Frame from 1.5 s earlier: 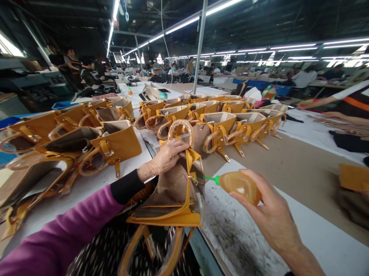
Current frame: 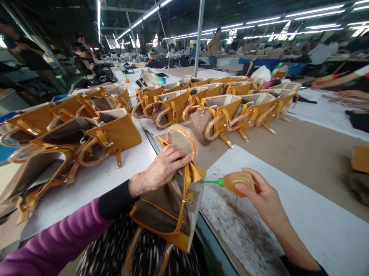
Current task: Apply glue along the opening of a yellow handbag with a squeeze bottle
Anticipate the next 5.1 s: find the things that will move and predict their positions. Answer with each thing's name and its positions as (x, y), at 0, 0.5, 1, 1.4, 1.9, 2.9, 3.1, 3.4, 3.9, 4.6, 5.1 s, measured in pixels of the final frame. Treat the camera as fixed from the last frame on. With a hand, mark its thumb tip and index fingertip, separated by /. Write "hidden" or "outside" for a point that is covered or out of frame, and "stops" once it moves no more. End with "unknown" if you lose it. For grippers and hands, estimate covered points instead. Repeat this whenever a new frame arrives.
glue squeeze bottle with green nozzle: (238, 183) (239, 185) (240, 188) (240, 191) (241, 195) (240, 207) (238, 200) (241, 202) (238, 214) (240, 229) (238, 239)
left hand: (180, 166)/(196, 159) (177, 170)/(193, 163) (177, 171)/(191, 164) (177, 171)/(192, 164) (176, 170)/(191, 165) (178, 171)/(193, 166) (177, 170)/(192, 166) (177, 171)/(191, 166) (177, 171)/(192, 167) (179, 167)/(193, 162) (180, 166)/(193, 163)
right hand: (238, 183)/(242, 171) (240, 182)/(243, 173) (240, 185)/(242, 177) (240, 187)/(241, 179) (240, 190)/(242, 182) (239, 205)/(240, 193) (239, 197)/(242, 189) (240, 199)/(246, 190) (238, 211)/(239, 199) (241, 225)/(242, 213) (238, 235)/(237, 218)

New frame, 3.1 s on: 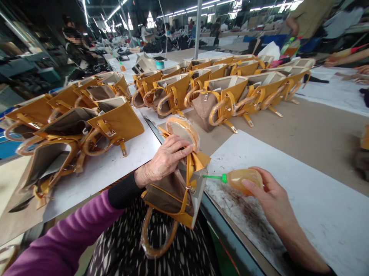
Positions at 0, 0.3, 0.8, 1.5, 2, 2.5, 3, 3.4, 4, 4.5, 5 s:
yellow handbag: (177, 181) (176, 181) (176, 181) (182, 179) (185, 180) (184, 179) (182, 177) (180, 177) (178, 176) stops
glue squeeze bottle with green nozzle: (244, 181) (246, 182) (244, 193) (245, 206) (244, 215) (244, 216) (244, 220) (246, 212) (245, 190) (245, 194) (247, 182)
right hand: (245, 178)/(248, 171) (246, 180)/(251, 171) (244, 191)/(245, 180) (247, 203)/(247, 193) (244, 211)/(242, 197) (247, 212)/(242, 198) (245, 215)/(242, 202) (246, 210)/(248, 194) (242, 189)/(248, 178) (245, 189)/(248, 179) (246, 178)/(250, 170)

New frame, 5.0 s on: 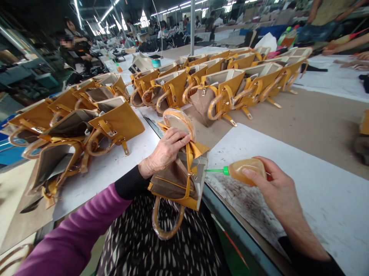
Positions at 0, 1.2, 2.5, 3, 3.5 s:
yellow handbag: (179, 169) (180, 169) (187, 156) (174, 171) (173, 170)
glue squeeze bottle with green nozzle: (246, 171) (243, 187) hidden (262, 181) (302, 166)
right hand: (245, 167)/(249, 160) (241, 186)/(246, 175) unknown

